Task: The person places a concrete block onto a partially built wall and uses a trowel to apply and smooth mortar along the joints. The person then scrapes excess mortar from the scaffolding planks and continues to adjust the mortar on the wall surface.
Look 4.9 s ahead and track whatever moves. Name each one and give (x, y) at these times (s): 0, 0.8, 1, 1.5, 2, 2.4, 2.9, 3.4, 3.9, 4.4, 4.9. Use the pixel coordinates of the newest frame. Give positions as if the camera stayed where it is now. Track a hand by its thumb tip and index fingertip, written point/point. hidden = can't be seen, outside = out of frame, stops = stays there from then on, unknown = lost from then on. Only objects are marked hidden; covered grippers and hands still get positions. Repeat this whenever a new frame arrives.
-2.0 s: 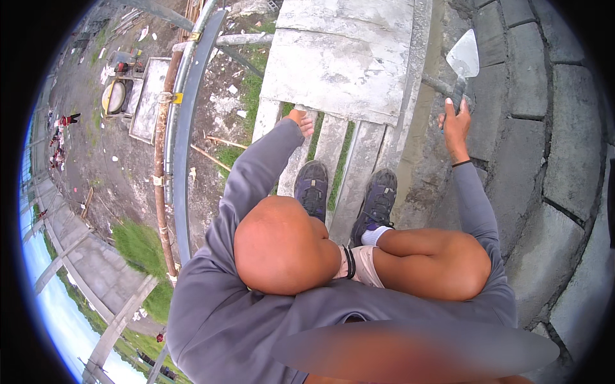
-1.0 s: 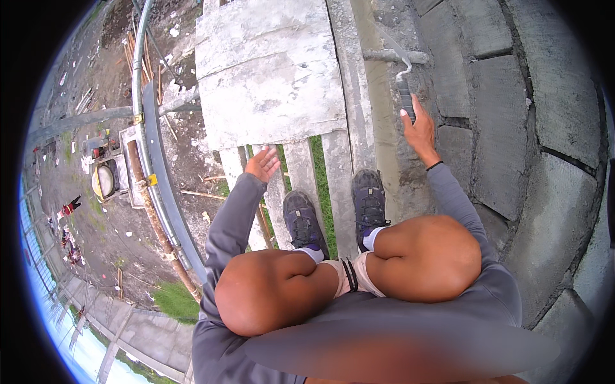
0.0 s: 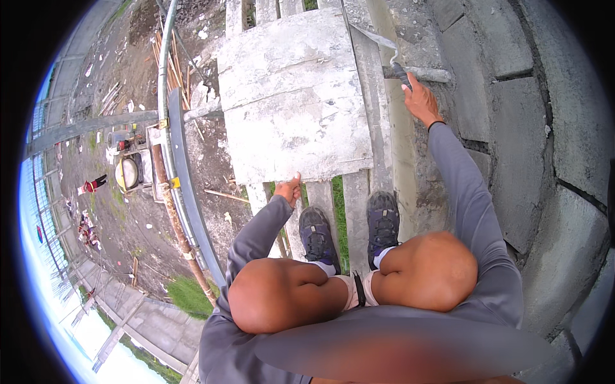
steel trowel with dark handle: (393, 56) (430, 62) (429, 77) (421, 82) (421, 76) (413, 74) (414, 69) (392, 40) (417, 53) (392, 66) (431, 77)
left hand: (296, 171)/(295, 181) (300, 124)/(289, 120) (309, 128)/(283, 101) (315, 131)/(283, 103) stops
right hand: (405, 86)/(410, 73) (432, 71)/(430, 74) (435, 88)/(426, 90) (430, 93)/(424, 94) (429, 86)/(422, 89) (420, 81)/(413, 82) (424, 81)/(418, 84) (401, 53)/(400, 50) (418, 74)/(428, 68) (398, 92)/(403, 81) (431, 114)/(434, 101)

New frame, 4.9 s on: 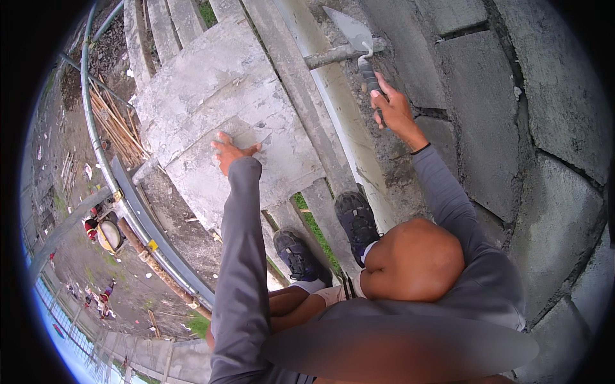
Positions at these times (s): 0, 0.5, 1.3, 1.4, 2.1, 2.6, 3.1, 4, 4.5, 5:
steel trowel with dark handle: (363, 54) (380, 113) (392, 158) (389, 157) (313, 104) (365, 105) (466, 177) hidden hidden hidden
cement-stained square wooden board: (223, 114) (223, 114) (223, 114) (223, 114) (239, 120) (234, 123) (226, 124) stops
left hand: (260, 147)/(218, 132) (258, 145)/(217, 131) (252, 149)/(225, 129) (250, 151)/(227, 129) (210, 193)/(197, 197) (233, 223)/(212, 224) (272, 351)/(269, 338) unknown
right hand: (374, 96)/(373, 79) (379, 150)/(387, 133) (391, 189)/(401, 174) (389, 192)/(398, 176) (313, 151)/(326, 132) (360, 157)/(376, 139) (457, 247)/(461, 226) outside unknown

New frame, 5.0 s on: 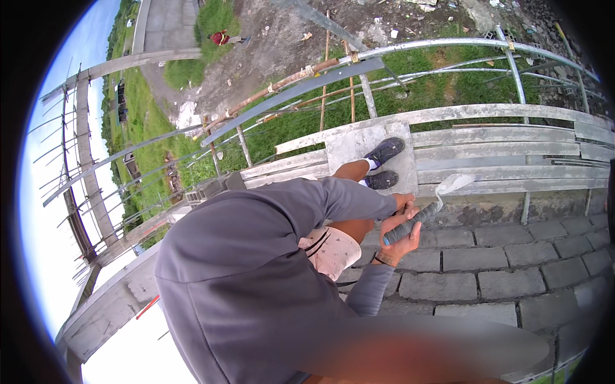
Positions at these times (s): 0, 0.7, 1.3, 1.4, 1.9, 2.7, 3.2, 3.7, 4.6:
steel trowel with dark handle: (434, 204) (430, 215) (455, 184) (467, 193) (408, 225) (398, 213) (411, 214) (387, 209) (386, 210)
left hand: (416, 201)/(414, 213) (415, 210)/(415, 222) (431, 182)/(424, 187) (439, 191)/(431, 208) (420, 168)/(417, 170) (452, 137)/(463, 125) (450, 134)/(459, 123) (446, 139)/(458, 123) (446, 136)/(456, 122)
right hand: (422, 226)/(411, 210) (415, 217)/(410, 214) (425, 189)/(428, 193) (439, 197)/(446, 204) (394, 226)/(393, 226) (387, 215)/(384, 208) (403, 216)/(399, 210) (375, 210)/(369, 208) (373, 213)/(372, 214)

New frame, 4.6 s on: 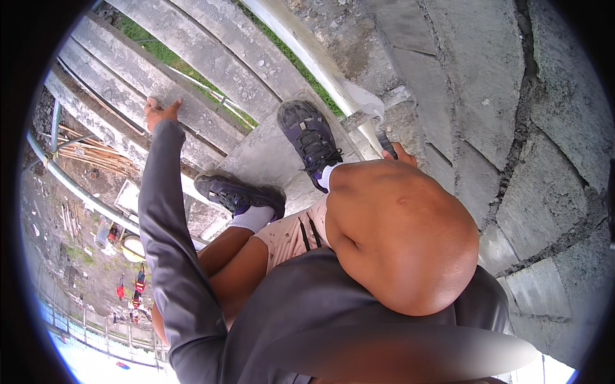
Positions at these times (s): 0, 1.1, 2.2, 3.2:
steel trowel with dark handle: (375, 121) (368, 121) (377, 122) (372, 103)
right hand: (389, 151)/(391, 147) (372, 153)/(377, 148) (380, 150)/(383, 151) (371, 139)/(379, 130)

